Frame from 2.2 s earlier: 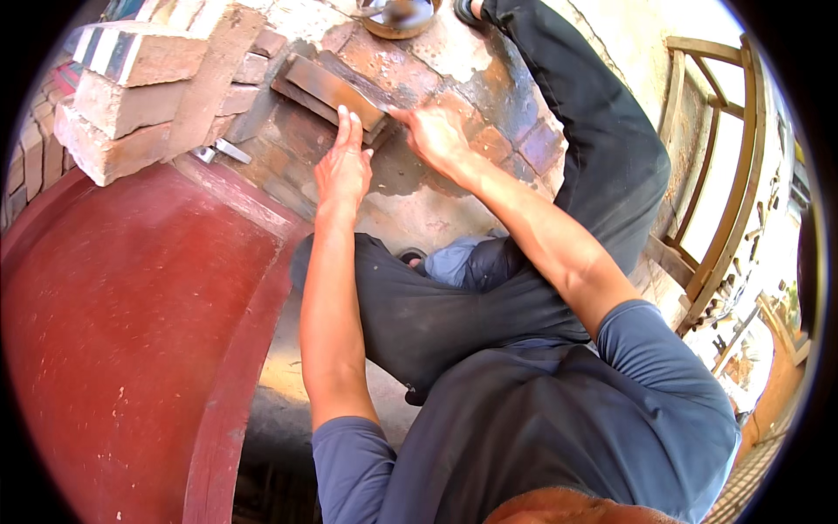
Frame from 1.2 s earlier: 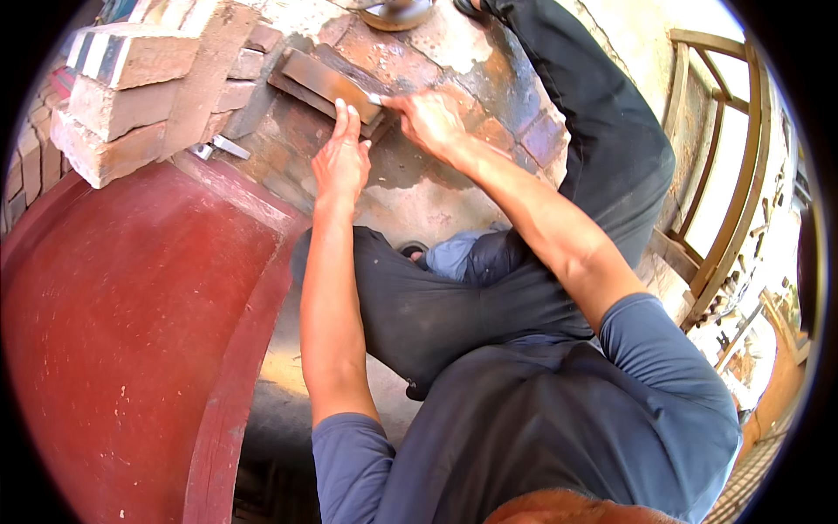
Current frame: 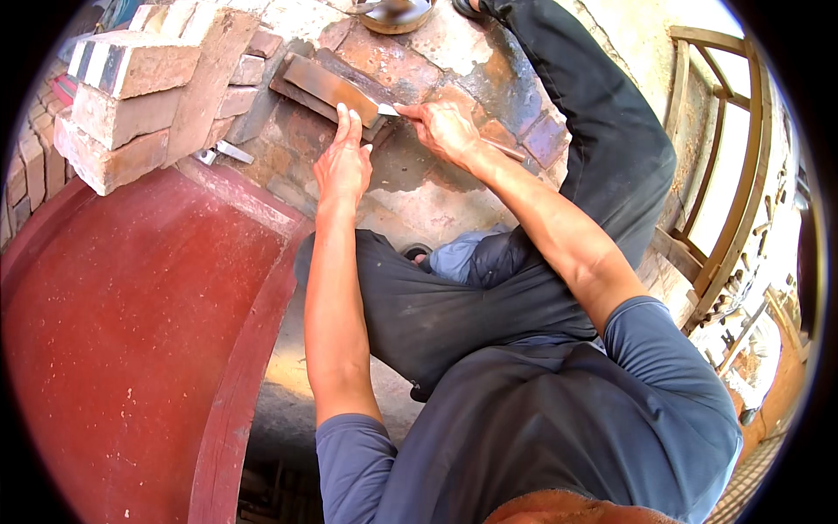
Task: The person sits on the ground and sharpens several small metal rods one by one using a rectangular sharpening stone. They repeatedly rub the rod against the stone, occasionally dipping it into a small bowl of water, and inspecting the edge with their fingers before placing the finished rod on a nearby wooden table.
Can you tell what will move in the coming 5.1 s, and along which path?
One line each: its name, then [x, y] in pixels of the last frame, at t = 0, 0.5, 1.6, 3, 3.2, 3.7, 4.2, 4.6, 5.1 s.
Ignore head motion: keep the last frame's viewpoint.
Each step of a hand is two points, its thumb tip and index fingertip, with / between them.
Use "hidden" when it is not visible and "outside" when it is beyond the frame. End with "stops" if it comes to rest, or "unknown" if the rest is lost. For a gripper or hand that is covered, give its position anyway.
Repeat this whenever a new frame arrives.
small metal chisel rod: [392, 111] [377, 104] [385, 108] [387, 110] [379, 105] stops

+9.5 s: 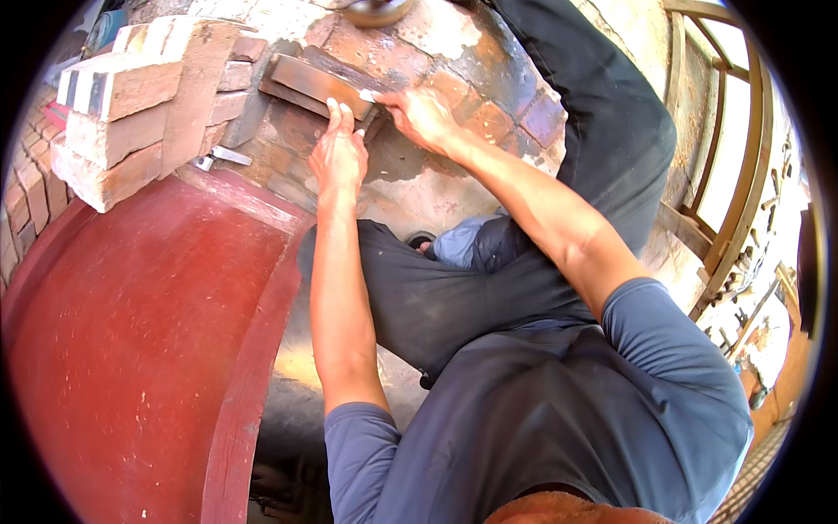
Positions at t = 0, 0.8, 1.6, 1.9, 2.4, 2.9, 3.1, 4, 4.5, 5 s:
small metal chisel rod: [371, 96] [366, 77] [480, 249] [511, 318] [510, 346] [506, 345] [502, 348] [506, 344] [504, 351] [509, 351]
left hand: [357, 131]/[345, 105] [358, 132]/[343, 105] [503, 274]/[494, 249] [509, 322]/[499, 294] [498, 346]/[487, 323] [490, 341]/[478, 319] stops
right hand: [397, 107]/[378, 98] [390, 91]/[377, 74] [503, 273]/[470, 264] [534, 330]/[510, 322] [545, 356]/[532, 348] [554, 352]/[542, 340] [550, 355]/[534, 340] [550, 348]/[530, 342] [546, 363]/[534, 352] [561, 361]/[549, 347]

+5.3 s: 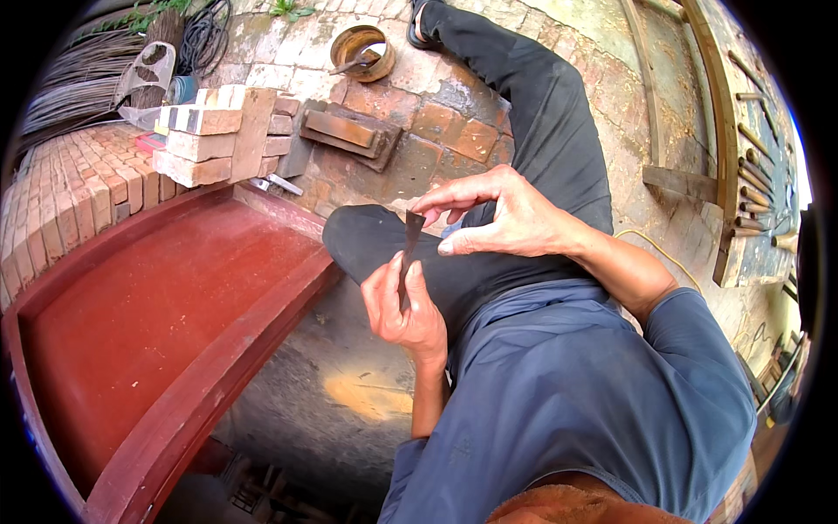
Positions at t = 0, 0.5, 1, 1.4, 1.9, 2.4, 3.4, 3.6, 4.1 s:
small metal chisel rod: [407, 255] [415, 251] [416, 246] [415, 240] [408, 228] [366, 161] [385, 141] stops
left hand: [415, 262]/[398, 254] [416, 260]/[402, 250] [415, 255]/[404, 245] [412, 252]/[401, 243] [406, 241]/[394, 231] [370, 163]/[370, 157] [409, 171]/[380, 144] stops
right hand: [444, 244]/[419, 207] [434, 211]/[433, 211] [433, 191]/[437, 208] [434, 177]/[435, 198] [429, 163]/[425, 185] [407, 178]/[377, 149] [414, 149]/[391, 139] [413, 152]/[390, 139] [419, 161]/[393, 142]

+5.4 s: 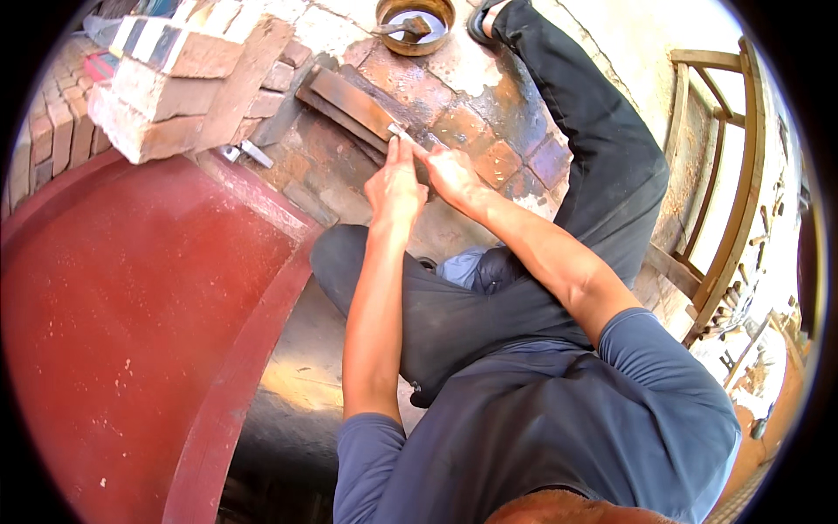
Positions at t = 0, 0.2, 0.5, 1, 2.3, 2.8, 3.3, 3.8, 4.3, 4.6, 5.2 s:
small metal chisel rod: [406, 138] [396, 132] [395, 136] [387, 129] [387, 131] [387, 131] [389, 131] [392, 133] [388, 127] stops
small brush with dark handle: [402, 28] [402, 28] [402, 28] [402, 28] [349, 135] [358, 128] [380, 26] [396, 30] stops
left hand: [419, 181]/[398, 139] [376, 148]/[352, 128] [350, 118]/[330, 110] [359, 41]/[345, 48] [310, 156]/[315, 151] [315, 158]/[319, 152] [336, 48]/[345, 51] [353, 95]/[342, 90] [417, 177]/[405, 155] [414, 175]/[404, 155] [411, 171]/[405, 155]

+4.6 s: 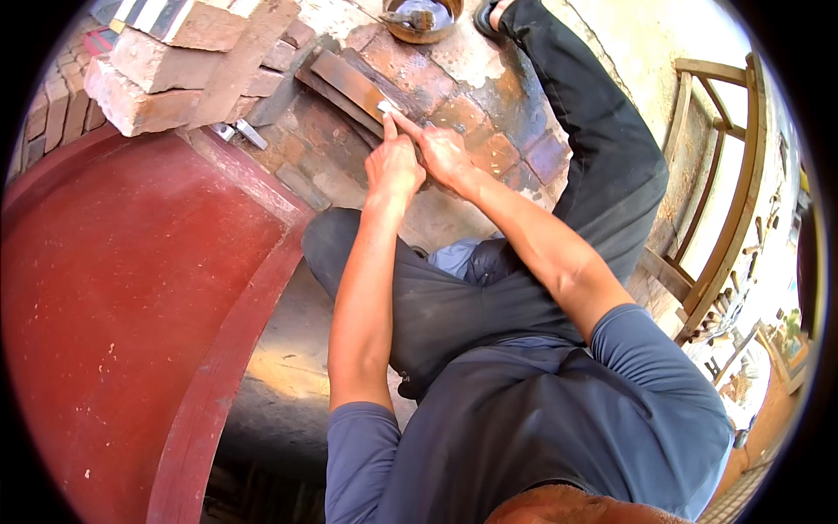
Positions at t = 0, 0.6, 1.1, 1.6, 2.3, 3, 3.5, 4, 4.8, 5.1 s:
small metal chisel rod: [392, 113] [390, 112] [396, 118] [403, 122] [400, 110] [397, 115] [396, 112] [408, 123] [397, 113] [400, 113]
left hand: [415, 167]/[406, 146] [412, 163]/[407, 146] [415, 163]/[410, 143] [418, 170]/[413, 152] [420, 169]/[408, 147] [422, 175]/[412, 155] [421, 169]/[414, 152] [427, 181]/[415, 157] [425, 176]/[409, 150] [424, 174]/[411, 151]

